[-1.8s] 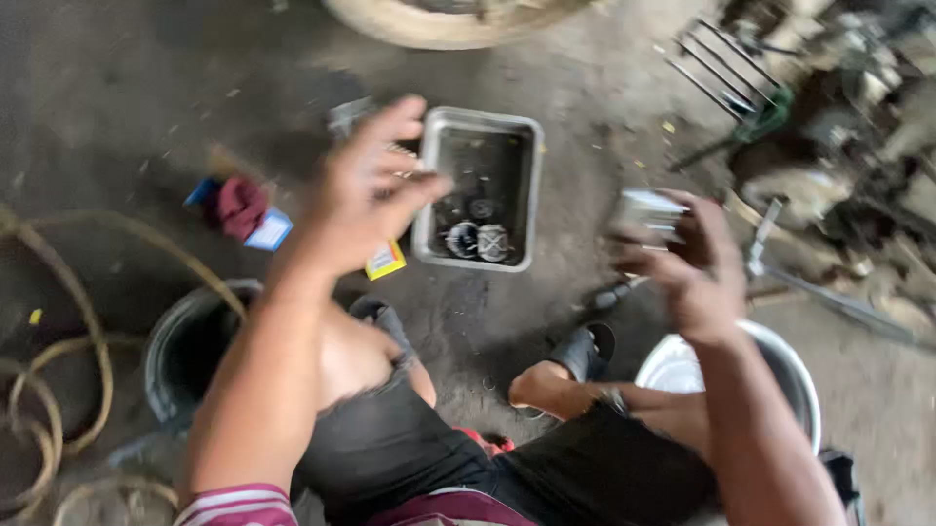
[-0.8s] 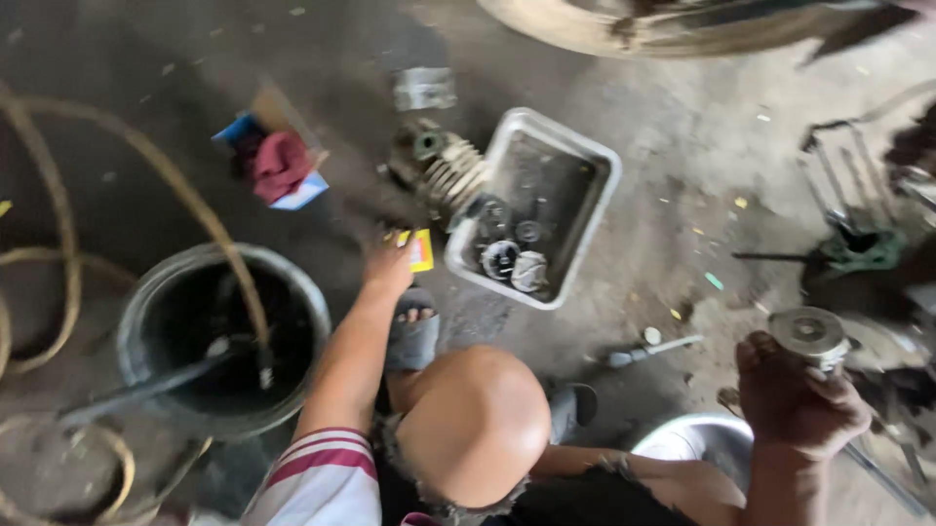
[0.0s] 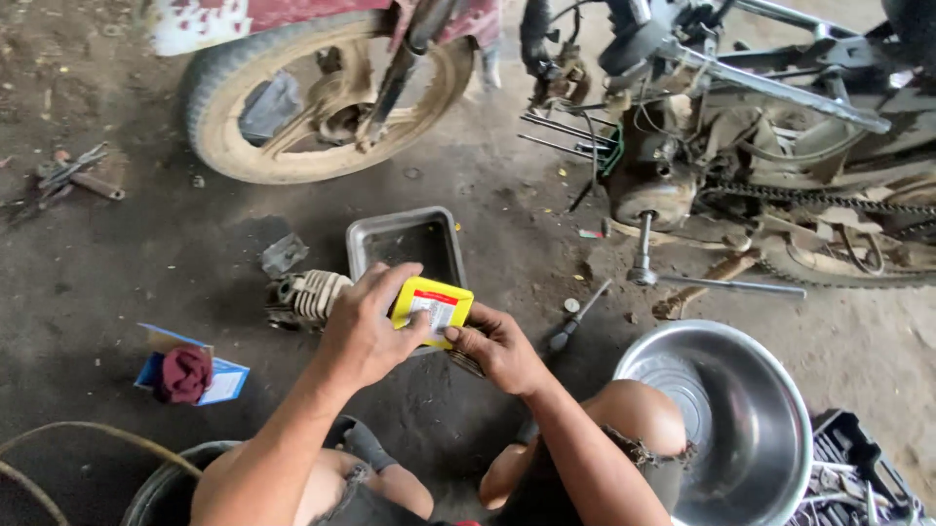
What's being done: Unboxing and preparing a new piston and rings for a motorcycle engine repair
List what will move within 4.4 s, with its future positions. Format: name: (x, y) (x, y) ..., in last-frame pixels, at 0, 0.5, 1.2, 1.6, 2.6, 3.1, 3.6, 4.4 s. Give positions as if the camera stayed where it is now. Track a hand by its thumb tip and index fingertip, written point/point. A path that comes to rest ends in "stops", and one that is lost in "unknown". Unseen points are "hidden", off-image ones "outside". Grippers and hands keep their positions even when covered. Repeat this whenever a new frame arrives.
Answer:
small yellow cardboard box: (433, 310) (450, 314) (442, 307) (450, 300) (439, 301) (468, 299) (406, 386) (406, 386)
metal piston: (467, 358) (483, 343) (460, 343) (481, 338) (462, 348) (489, 339) (468, 352) (409, 388)
clear plastic ring packet: hidden hidden hidden (404, 294) (406, 306) (357, 264) (319, 275) (341, 268)
bunch of piston rings: hidden hidden hidden hidden hidden (360, 264) (326, 272) (345, 269)
left hand: (421, 309)/(420, 264) (444, 315)/(439, 288) (432, 316)/(424, 267) (402, 307)/(423, 269) (431, 314)/(419, 297) (336, 270)/(327, 270) (307, 284)/(283, 249) (331, 280)/(319, 256)
right hand: (436, 331)/(433, 325) (458, 330)/(459, 332) (444, 324)/(445, 327) (467, 307)/(466, 303) (455, 312)/(445, 295) (485, 300)/(489, 298) (459, 323)/(458, 329) (393, 317)/(392, 327)

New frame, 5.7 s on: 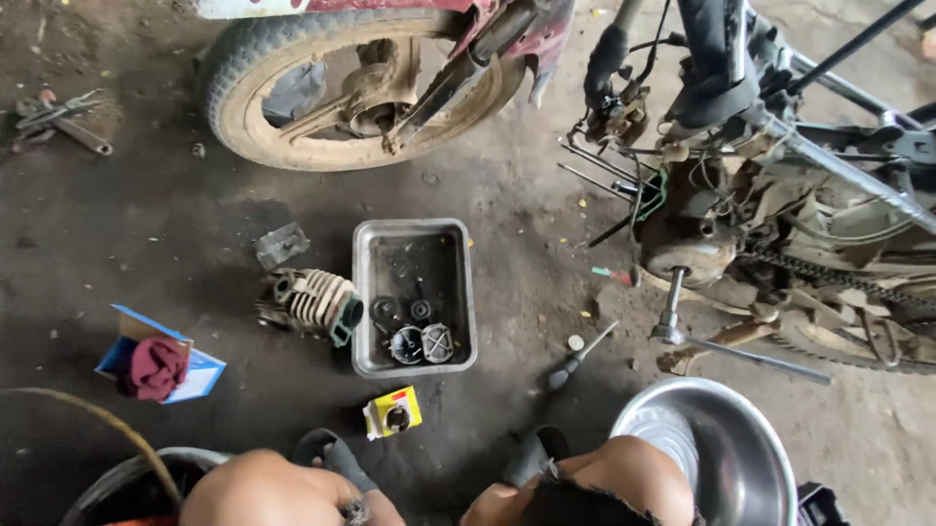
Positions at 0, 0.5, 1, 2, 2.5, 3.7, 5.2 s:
clear plastic ring packet: hidden hidden (469, 348) (465, 353) (460, 344) (444, 332) (446, 328)
bunch of piston rings: hidden hidden (457, 363) (463, 363) (472, 357) hidden (470, 344)
right hand: (474, 386)/(512, 386) (528, 312)/(526, 306) (489, 362)/(495, 334) (487, 356)/(483, 353) (493, 349)/(490, 362) (483, 372)/(493, 373) (500, 334)/(491, 329)

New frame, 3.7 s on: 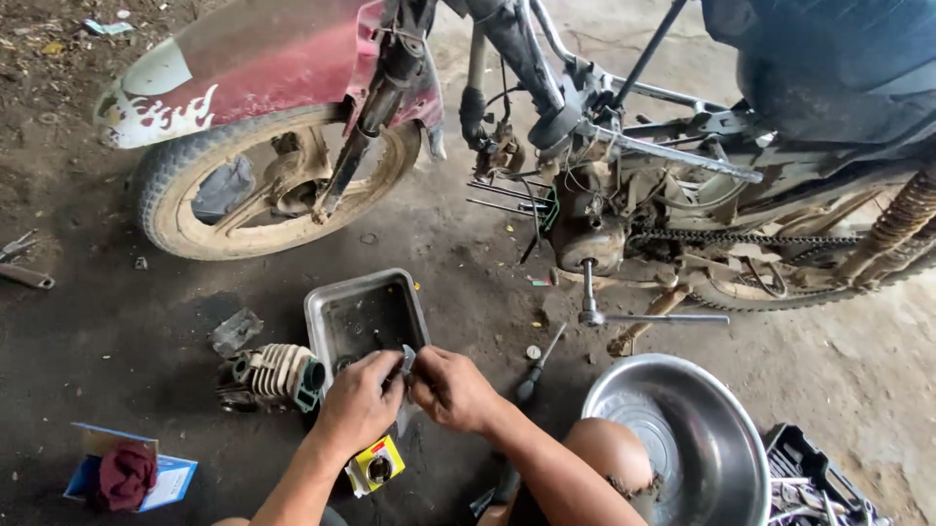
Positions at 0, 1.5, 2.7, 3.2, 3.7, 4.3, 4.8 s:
clear plastic ring packet: (405, 373) (406, 368) (138, 317) stops
finned engine cylinder block: (272, 378) (272, 378) (289, 377) (294, 386) (438, 397) (477, 502) (449, 501)
left hand: (400, 377)/(398, 376) (395, 354)/(403, 356) (272, 343)/(271, 339) (278, 372)/(273, 382) (360, 409)/(355, 407) (393, 499)/(394, 484) outside/(375, 500)
right hand: (415, 382)/(425, 381) (429, 348)/(421, 347) (427, 338)/(430, 305) (486, 331)/(486, 324) (504, 311)/(500, 300) (541, 417)/(542, 413) (540, 396)/(540, 391)

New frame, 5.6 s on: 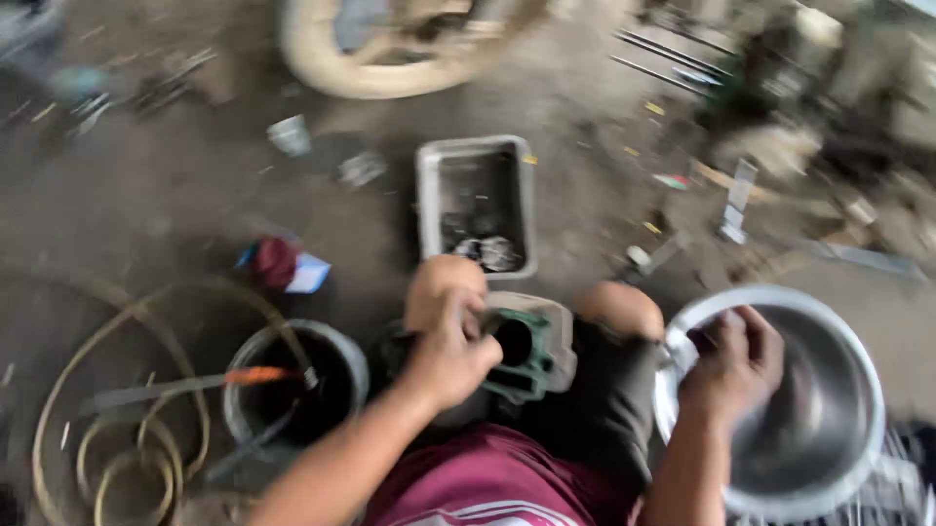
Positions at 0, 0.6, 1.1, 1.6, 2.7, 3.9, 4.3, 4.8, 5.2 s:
bunch of piston rings: (643, 316) (565, 313) (569, 277) (577, 252) (562, 235) (574, 247) (592, 244) (617, 250) (621, 279)
thin metal piston ring: hidden hidden hidden hidden hidden hidden (565, 230) (574, 245) (566, 268)
left hand: (482, 345)/(475, 314) (498, 308)/(513, 294) (548, 294)/(549, 302) (570, 273)/(558, 266) (543, 237)/(539, 236) (552, 236)/(545, 245) (550, 229)/(543, 237) (551, 246)/(547, 250) (546, 275)/(537, 275)
right hand: (728, 317)/(735, 306) (623, 318)/(628, 279) (577, 270)/(586, 238) (576, 241)/(572, 219) (583, 241)/(580, 226) (584, 248)/(587, 225) (611, 238)/(615, 216) (668, 250)/(675, 233) (603, 294)/(606, 267)

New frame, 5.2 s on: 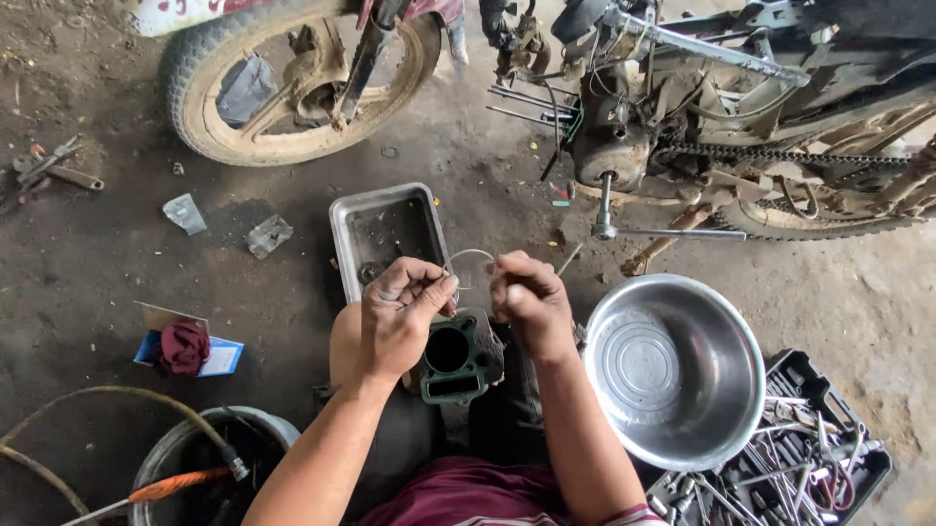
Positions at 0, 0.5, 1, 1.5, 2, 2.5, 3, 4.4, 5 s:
bunch of piston rings: (519, 272) (531, 302) (522, 310) (523, 307) (526, 310) (529, 314) hidden (527, 311) (526, 305)
thin metal piston ring: (471, 270) (449, 326) (447, 339) (448, 339) (450, 337) (452, 342) (456, 360) hidden hidden
left hand: (454, 280)/(447, 282) (434, 325)/(437, 324) (438, 338)/(434, 344) (435, 343)/(437, 342) (437, 344)/(431, 348) (440, 348)/(432, 355) (455, 360)/(440, 358) (487, 303)/(495, 288) (502, 307)/(495, 310)
right hand: (508, 288)/(505, 265) (467, 326)/(465, 320) (460, 334)/(459, 333) (462, 338)/(460, 332) (459, 339)/(467, 336) (461, 343)/(473, 342) (485, 327)/(485, 334) (564, 336)/(568, 335) (521, 291)/(521, 268)

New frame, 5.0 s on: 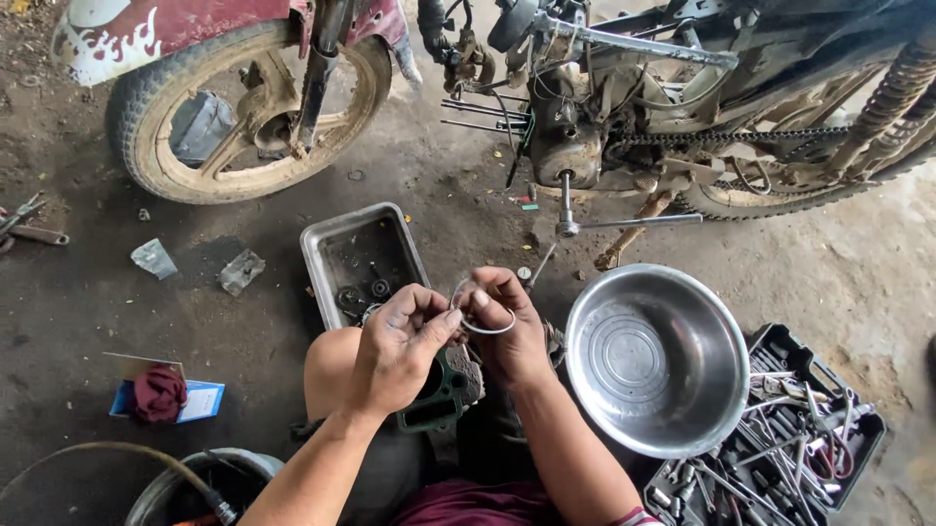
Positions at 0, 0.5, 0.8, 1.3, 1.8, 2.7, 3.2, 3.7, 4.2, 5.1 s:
bunch of piston rings: (483, 310) (474, 319) (475, 314) (482, 284) (556, 299) (463, 320) (457, 325) (465, 325) (472, 322) (472, 320)
thin metal piston ring: hidden (448, 294) (446, 289) (421, 285) (421, 362) (414, 367) (412, 374) (413, 367) (417, 359) hidden
left hand: (456, 314)/(451, 318) (425, 291)/(423, 293) (424, 287)/(420, 291) (395, 282)/(400, 295) (415, 362)/(414, 364) (404, 367)/(401, 369) (402, 379)/(403, 379) (401, 374)/(397, 368) (405, 363)/(396, 370) (409, 370)/(395, 369)
right hand: (477, 297)/(476, 274) (465, 298)/(460, 280) (467, 291)/(464, 277) (483, 272)/(483, 257) (552, 288)/(549, 273) (430, 369)/(432, 363) (424, 370)/(426, 367) (426, 366)/(428, 357) (432, 361)/(439, 353) (432, 365)/(440, 354)

